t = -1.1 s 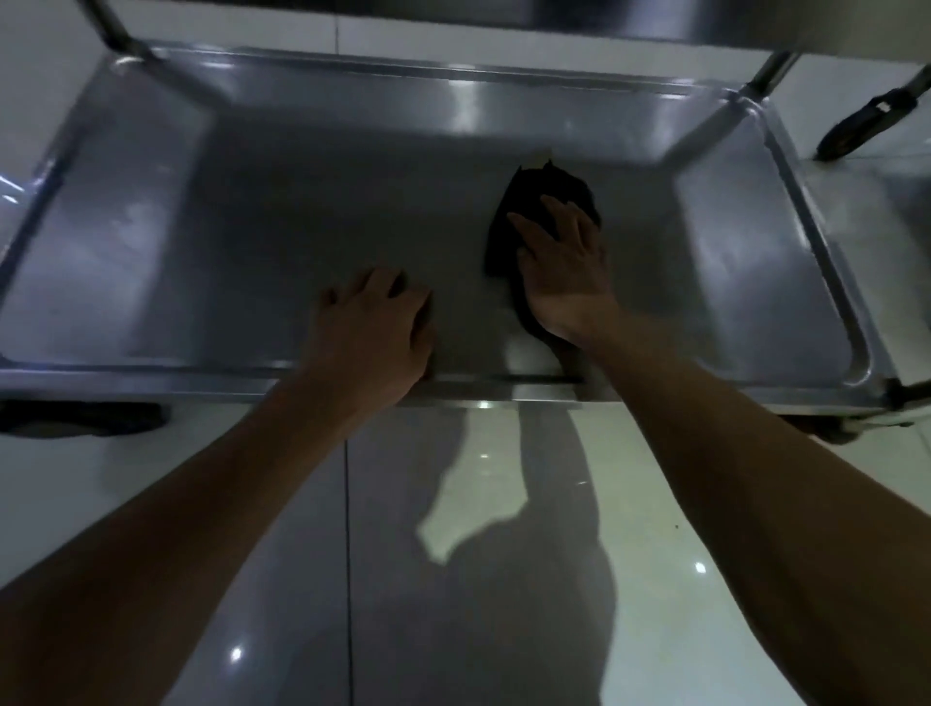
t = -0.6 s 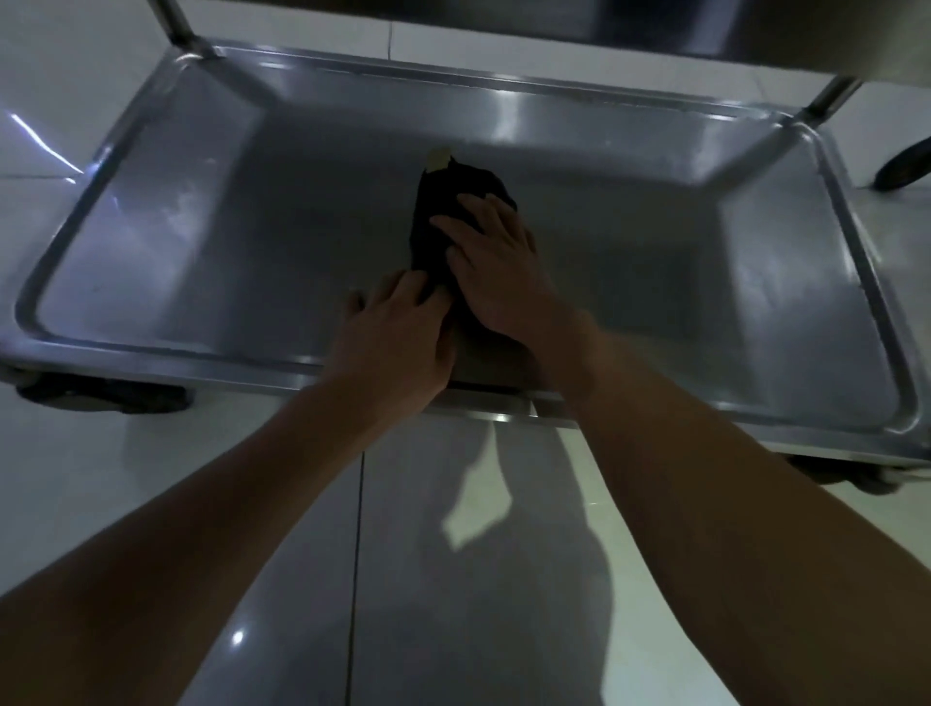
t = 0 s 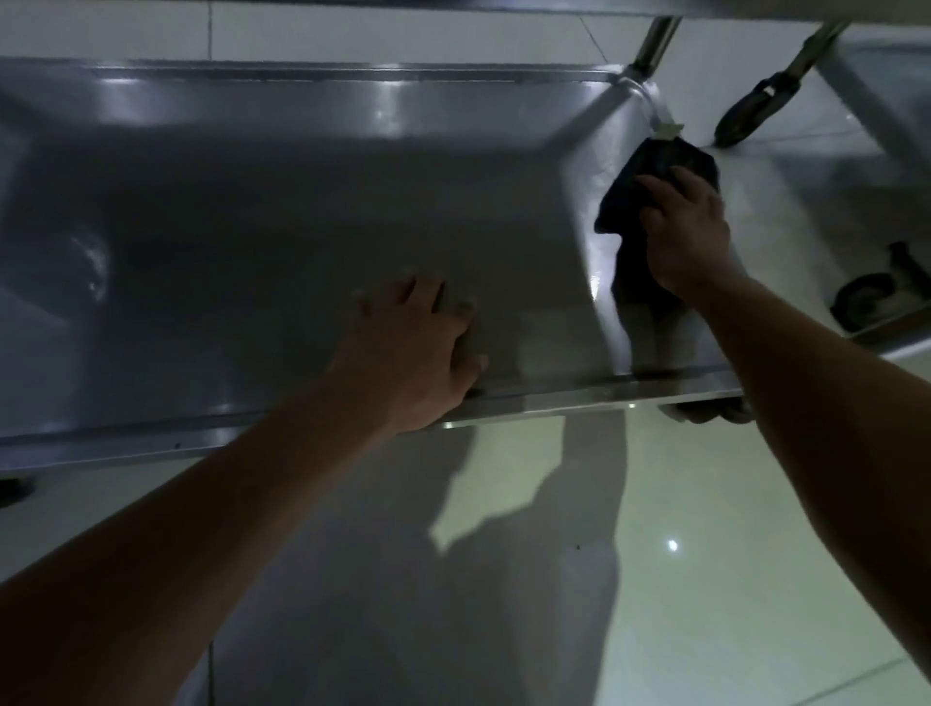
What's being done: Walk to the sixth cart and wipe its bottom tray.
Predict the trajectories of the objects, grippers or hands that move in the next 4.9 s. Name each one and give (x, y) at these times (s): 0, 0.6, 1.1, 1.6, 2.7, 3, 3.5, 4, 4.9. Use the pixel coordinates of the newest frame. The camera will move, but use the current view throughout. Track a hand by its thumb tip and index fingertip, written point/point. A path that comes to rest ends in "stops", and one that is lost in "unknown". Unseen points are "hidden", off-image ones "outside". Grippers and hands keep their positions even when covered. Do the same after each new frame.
dark cleaning cloth with yellow tag: (658, 208) (687, 295) (497, 340) (522, 365) hidden hidden hidden hidden hidden
left hand: (483, 353)/(466, 307) (498, 344)/(484, 287) (376, 421)/(381, 394) (356, 460)/(364, 402) unknown
right hand: (647, 208)/(644, 181) (677, 317)/(667, 283) (474, 380)/(470, 332) (518, 430)/(515, 358) unknown

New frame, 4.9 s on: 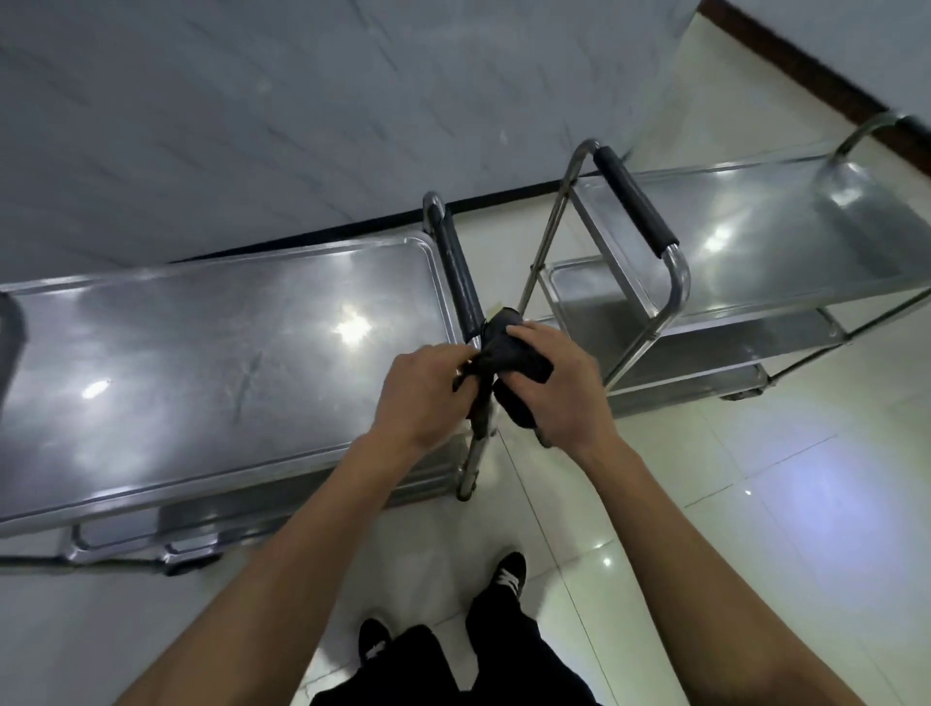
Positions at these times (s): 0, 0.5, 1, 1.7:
dark cleaning cloth with yellow tag: (505, 360) (472, 267) (459, 263) (463, 262)
left hand: (474, 374)/(481, 361) (440, 271)/(439, 270) (445, 290)/(442, 281) (458, 275)/(446, 270)
right hand: (508, 374)/(511, 329) (483, 278)/(476, 243) (475, 286)/(460, 263) (472, 289)/(460, 263)

